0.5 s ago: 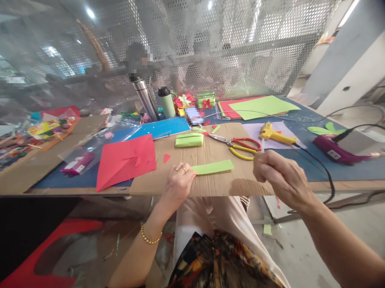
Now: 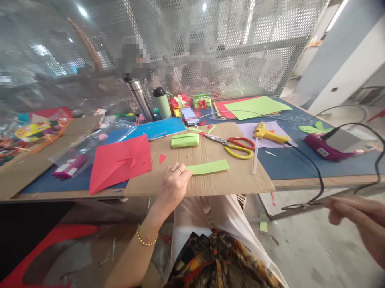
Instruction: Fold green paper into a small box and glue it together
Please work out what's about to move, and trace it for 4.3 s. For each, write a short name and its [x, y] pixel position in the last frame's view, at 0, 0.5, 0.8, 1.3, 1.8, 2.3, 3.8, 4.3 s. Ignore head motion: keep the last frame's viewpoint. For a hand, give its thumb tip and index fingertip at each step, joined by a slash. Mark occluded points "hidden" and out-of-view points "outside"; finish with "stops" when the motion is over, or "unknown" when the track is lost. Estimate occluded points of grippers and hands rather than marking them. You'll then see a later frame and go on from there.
green paper strip: [202, 169] [202, 169] [204, 170] [208, 171] stops
left hand: [190, 172]/[192, 179] [190, 171]/[192, 178] [200, 172]/[198, 178] [201, 175]/[201, 180] [204, 172]/[203, 176] [202, 169]/[202, 175] [204, 170]/[200, 172] [201, 166]/[203, 172]

